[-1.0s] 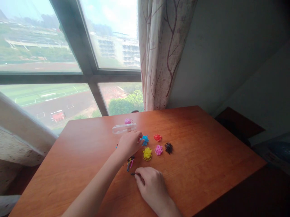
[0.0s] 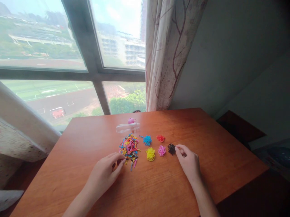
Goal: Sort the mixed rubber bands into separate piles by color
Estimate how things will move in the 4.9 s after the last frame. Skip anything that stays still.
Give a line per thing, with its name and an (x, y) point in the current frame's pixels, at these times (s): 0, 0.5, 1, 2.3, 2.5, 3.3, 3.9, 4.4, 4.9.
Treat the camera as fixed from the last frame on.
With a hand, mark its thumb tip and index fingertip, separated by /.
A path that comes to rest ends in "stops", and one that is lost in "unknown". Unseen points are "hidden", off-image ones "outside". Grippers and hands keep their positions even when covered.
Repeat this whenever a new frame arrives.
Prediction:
blue rubber band: hidden hidden hidden hidden hidden hidden hidden (118, 160) (122, 155)
left hand: (125, 161)/(126, 163) (124, 161)/(126, 163) (122, 161)/(124, 163) (121, 162)/(124, 163) (121, 163)/(124, 163) (118, 163)/(121, 164) (119, 165)/(118, 168) (113, 161)/(113, 164) (127, 153)/(129, 154)
right hand: (176, 148)/(175, 149) (156, 139)/(154, 139) (144, 135)/(142, 135) (147, 139)/(146, 140) (149, 139)/(148, 139) (142, 157)/(141, 159) (141, 173)/(140, 179) stops

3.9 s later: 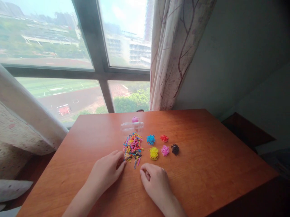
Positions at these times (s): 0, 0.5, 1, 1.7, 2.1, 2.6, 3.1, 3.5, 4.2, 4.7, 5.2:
blue rubber band: hidden (122, 157) (126, 152) (148, 138) hidden hidden hidden hidden hidden hidden hidden
yellow rubber band: hidden hidden hidden hidden hidden hidden hidden (136, 156) (140, 156) (157, 151) (156, 155)
left hand: (123, 162)/(122, 165) (117, 158)/(117, 161) (131, 151)/(133, 152) (145, 138)/(145, 140) (143, 137)/(143, 139) (125, 152)/(127, 153) (123, 154)/(126, 155) (123, 154)/(126, 156) (123, 155)/(126, 156) stops
right hand: (144, 171)/(143, 177) (144, 171)/(143, 177) (144, 172)/(142, 177) (144, 173)/(142, 177) (144, 173)/(142, 177) (141, 165)/(138, 165) (141, 162)/(138, 161) (139, 158)/(137, 158) (145, 157)/(143, 157) (161, 152)/(160, 153) (157, 156)/(155, 156)

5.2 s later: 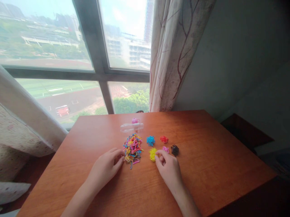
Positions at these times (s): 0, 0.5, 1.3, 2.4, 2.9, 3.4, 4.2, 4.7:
yellow rubber band: hidden hidden (127, 158) (149, 159) (149, 159) (149, 159) (149, 159) hidden
pink rubber band: hidden hidden hidden (132, 159) (139, 166) (166, 154) hidden hidden
left hand: (122, 158)/(125, 159) (122, 159)/(125, 158) (123, 160)/(124, 161) (127, 160)/(129, 163) (134, 166)/(136, 170) (127, 164)/(130, 166) (127, 166)/(128, 169) (126, 166)/(129, 170)
right hand: (157, 157)/(155, 157) (143, 171)/(140, 173) (143, 173)/(140, 176) (155, 168)/(150, 166) (144, 167)/(141, 168) (168, 153)/(167, 154) (162, 162)/(159, 161) (156, 168)/(152, 169)

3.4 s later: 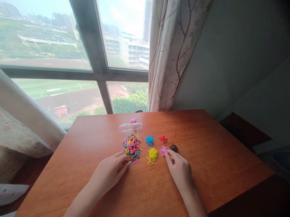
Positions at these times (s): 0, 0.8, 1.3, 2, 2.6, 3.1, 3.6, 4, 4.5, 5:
blue rubber band: hidden hidden (128, 164) (147, 138) hidden hidden hidden hidden hidden hidden
pink rubber band: (135, 162) (135, 162) (135, 162) (135, 162) (135, 162) (135, 162) (134, 162) (149, 158) (166, 151) (164, 152)
left hand: (126, 164)/(129, 166) (125, 167)/(127, 169) (125, 166)/(128, 170) (143, 139)/(144, 142) (134, 142)/(132, 145) (123, 154)/(123, 157) (123, 154)/(123, 157) (123, 155)/(123, 157) stops
right hand: (167, 153)/(166, 153) (161, 161)/(158, 160) (155, 168)/(151, 168) (153, 170)/(148, 170) (152, 169)/(147, 171) (140, 165)/(139, 165) (139, 163)/(138, 165) (154, 159)/(153, 163) (170, 153)/(168, 156) (167, 154)/(166, 157)

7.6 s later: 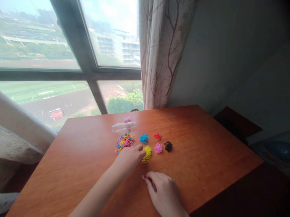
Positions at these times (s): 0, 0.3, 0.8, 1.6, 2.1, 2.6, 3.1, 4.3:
pink rubber band: (144, 177) (148, 176) (160, 151) hidden hidden hidden hidden hidden
black rubber band: hidden hidden hidden (130, 160) (130, 160) (130, 159) (129, 159) (170, 146)
left hand: (141, 156)/(141, 160) (141, 156)/(140, 160) (127, 160)/(129, 163) (114, 157)/(117, 158) (116, 160)/(117, 164) stops
right hand: (150, 178)/(147, 184) (154, 176)/(151, 182) (164, 153)/(162, 153) (158, 154)/(156, 154) (144, 165)/(141, 168) (134, 163)/(132, 163) (133, 161)/(132, 162) (174, 145)/(172, 147)

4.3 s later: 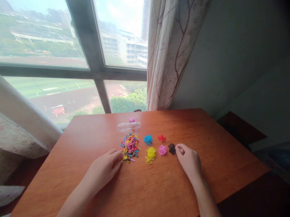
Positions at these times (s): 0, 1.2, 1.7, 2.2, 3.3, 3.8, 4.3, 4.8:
yellow rubber band: hidden (124, 153) (125, 154) (149, 154) hidden hidden hidden hidden
pink rubber band: (133, 160) (133, 160) (133, 160) hidden (133, 160) (138, 160) (165, 149) (163, 150)
left hand: (121, 160)/(123, 163) (120, 160)/(122, 163) (121, 157)/(124, 161) (142, 157)/(143, 161) (120, 159)/(124, 160) stops
right hand: (178, 148)/(176, 149) (144, 171)/(141, 176) (142, 176)/(140, 181) (142, 176)/(139, 181) (137, 162)/(135, 164) (144, 161)/(143, 165) (169, 150)/(168, 152) (164, 152)/(162, 154)

